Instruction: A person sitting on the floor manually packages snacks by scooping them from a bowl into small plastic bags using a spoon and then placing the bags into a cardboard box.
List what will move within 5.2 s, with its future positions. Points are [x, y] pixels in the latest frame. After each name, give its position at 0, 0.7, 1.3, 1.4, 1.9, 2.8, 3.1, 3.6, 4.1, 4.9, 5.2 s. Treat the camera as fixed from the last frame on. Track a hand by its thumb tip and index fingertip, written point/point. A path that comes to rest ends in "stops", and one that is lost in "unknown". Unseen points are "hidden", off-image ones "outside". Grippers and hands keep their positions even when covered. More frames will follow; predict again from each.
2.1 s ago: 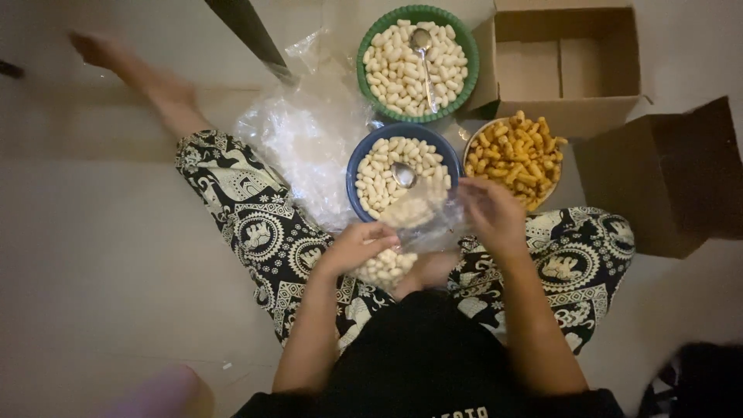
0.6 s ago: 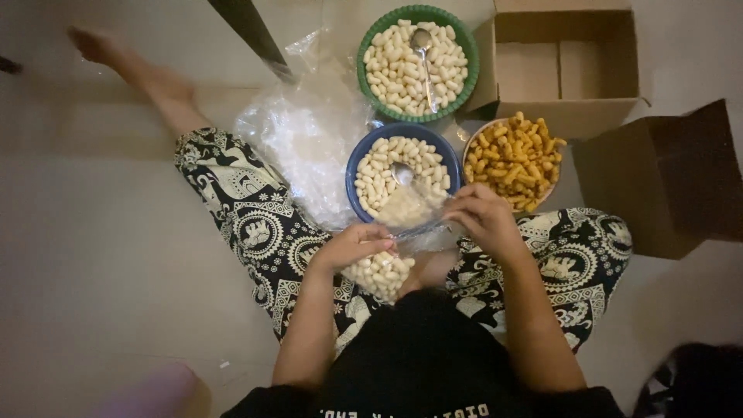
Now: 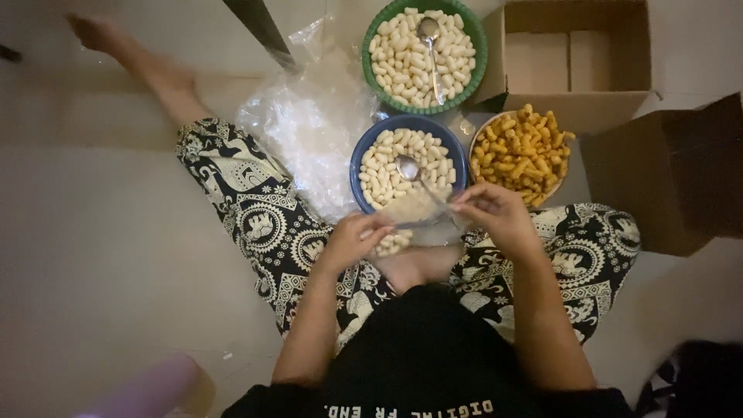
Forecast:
clear plastic bag filled with white snacks: [395, 230] [378, 205] [379, 206] [379, 206] [379, 207] [391, 209] [393, 209] [390, 206] [384, 205] stops
left hand: [387, 231]/[387, 226] [367, 209]/[374, 207] [363, 212]/[372, 208] [362, 214]/[374, 208] [363, 213]/[372, 210] [357, 212]/[368, 202] [362, 207]/[361, 199] [367, 213]/[378, 208] [363, 215]/[373, 210] [366, 215]/[377, 210] [351, 206]/[359, 203]
right hand: [455, 211]/[460, 202] [454, 207]/[454, 201] [445, 207]/[441, 187] [446, 203]/[449, 192] [464, 196]/[477, 208] [444, 202]/[445, 185] [441, 198]/[450, 172] [449, 193]/[443, 186] [444, 196]/[447, 186] [438, 203]/[455, 211] [462, 191]/[479, 192]

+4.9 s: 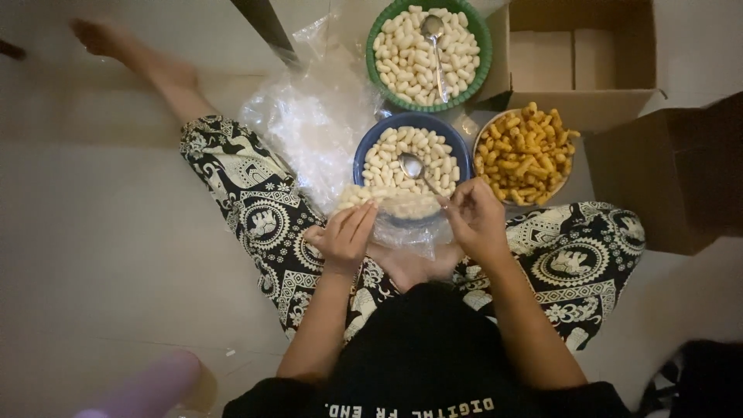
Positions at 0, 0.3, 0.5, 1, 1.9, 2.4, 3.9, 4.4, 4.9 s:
clear plastic bag filled with white snacks: [385, 203] [381, 201] [393, 210] [389, 226] [412, 247] [408, 273] [398, 255] [400, 235] [403, 239]
left hand: [367, 213]/[379, 208] [353, 204]/[361, 201] [374, 214]/[381, 212] [371, 202]/[383, 207] [406, 224]/[414, 237] [415, 254]/[418, 258] [396, 239]/[402, 241] [390, 212]/[397, 220] [397, 221]/[397, 200]
right hand: [441, 201]/[458, 209] [465, 189]/[482, 190] [456, 195]/[459, 185] [411, 228]/[419, 185] [450, 194]/[452, 194] [438, 212]/[445, 191] [452, 191]/[474, 147] [418, 220]/[415, 209] [425, 208]/[431, 192]

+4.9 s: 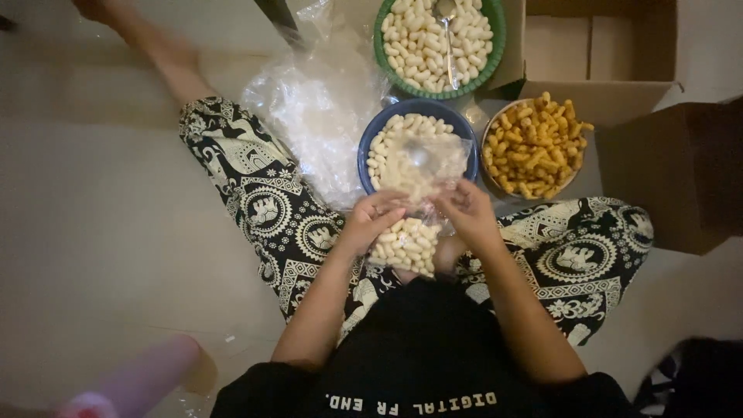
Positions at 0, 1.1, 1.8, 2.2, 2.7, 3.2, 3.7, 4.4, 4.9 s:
left hand: [403, 213]/[404, 191] [395, 210]/[401, 190] [393, 207]/[388, 183] [396, 207]/[380, 179] [393, 202]/[381, 166] [391, 206]/[397, 177] [388, 200]/[394, 190] [395, 210]/[396, 204] [389, 203]/[396, 189]
right hand: [432, 200]/[439, 184] [440, 202]/[430, 194] [422, 216]/[440, 215] [431, 215]/[434, 204] [434, 198]/[442, 172] [424, 209]/[426, 180] [436, 213]/[429, 217] [422, 224]/[425, 213] [439, 212]/[425, 206]

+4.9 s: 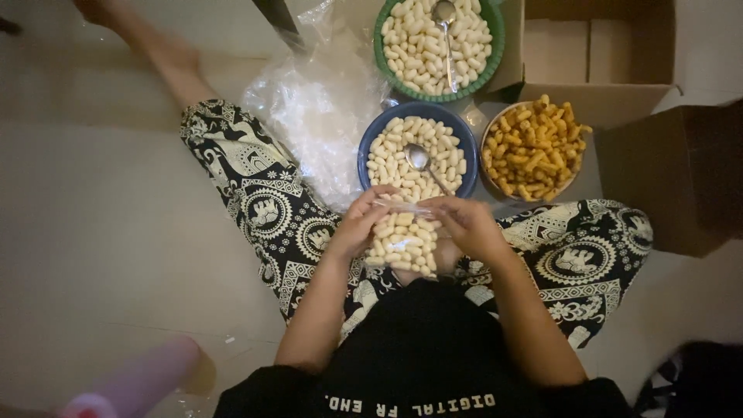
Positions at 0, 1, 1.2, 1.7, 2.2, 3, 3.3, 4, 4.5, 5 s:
clear plastic bag filled with white snacks: [403, 240] [406, 242] [404, 240] [414, 225] [453, 197] outside outside outside outside outside
dark brown cardboard box: [673, 178] [673, 178] [673, 178] [673, 178] [673, 178] outside outside outside outside outside
left hand: [390, 203]/[397, 189] [395, 215]/[401, 203] [384, 215]/[397, 210] [385, 227]/[405, 196] [457, 211]/[437, 174] outside outside outside outside outside
right hand: [440, 213]/[426, 206] [433, 219]/[423, 212] [433, 222]/[420, 213] [414, 252]/[413, 200] [444, 228]/[459, 180] outside outside outside outside [733, 172]/[727, 162]

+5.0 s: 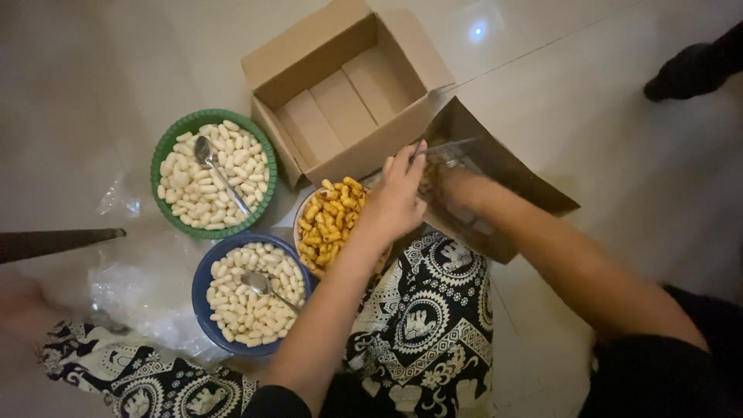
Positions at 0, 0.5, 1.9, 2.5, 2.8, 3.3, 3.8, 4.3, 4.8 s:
clear plastic bag filled with white snacks: [434, 180] [391, 172] hidden hidden hidden hidden hidden hidden hidden
empty clear plastic bag: hidden hidden hidden hidden [81, 398] [149, 386] [170, 369] [137, 367] [169, 406]
dark brown cardboard box: [485, 181] [416, 170] [310, 256] stops
left hand: [413, 201]/[420, 150] [369, 183]/[370, 146] outside/[55, 399] [125, 395]/[111, 389] [143, 382]/[112, 380] [164, 396]/[152, 409] [146, 409]/outside [156, 390]/[147, 393] outside
right hand: [449, 200]/[446, 187] [473, 168]/[476, 154] [164, 402]/[125, 413] outside outside outside/[182, 392] [190, 397]/[182, 390] outside [178, 402]/[179, 398]

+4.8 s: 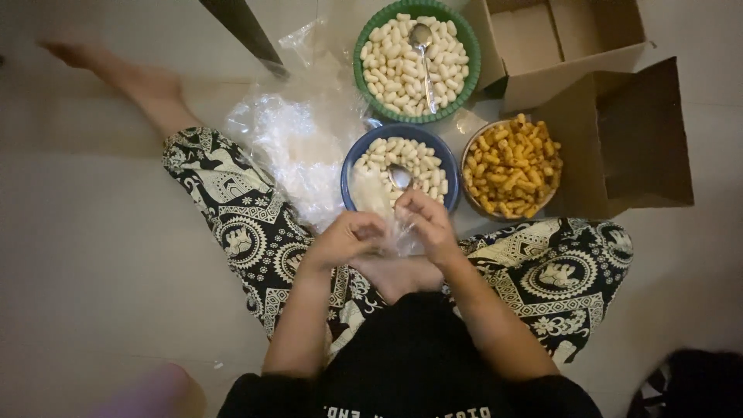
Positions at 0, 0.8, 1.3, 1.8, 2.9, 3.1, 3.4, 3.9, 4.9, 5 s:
empty clear plastic bag: [383, 215] [391, 220] [384, 177] [394, 182] [386, 181] [382, 178] [380, 204] [377, 212] [387, 223] [386, 223]
left hand: [384, 247]/[385, 236] [373, 217]/[367, 247] [366, 194]/[355, 187] [379, 204]/[397, 195] [367, 205]/[378, 188] [384, 222]/[381, 196] [398, 257]/[403, 198] [392, 238]/[380, 206] [398, 240]/[391, 199] [393, 226]/[383, 193]
right hand: [405, 212]/[399, 211] [405, 192]/[410, 215] [413, 200]/[409, 169] [421, 192]/[400, 209] [411, 192]/[405, 191] [418, 189]/[419, 172] [413, 193]/[393, 184] [398, 202]/[389, 171] [388, 237]/[392, 196] [385, 233]/[390, 194]

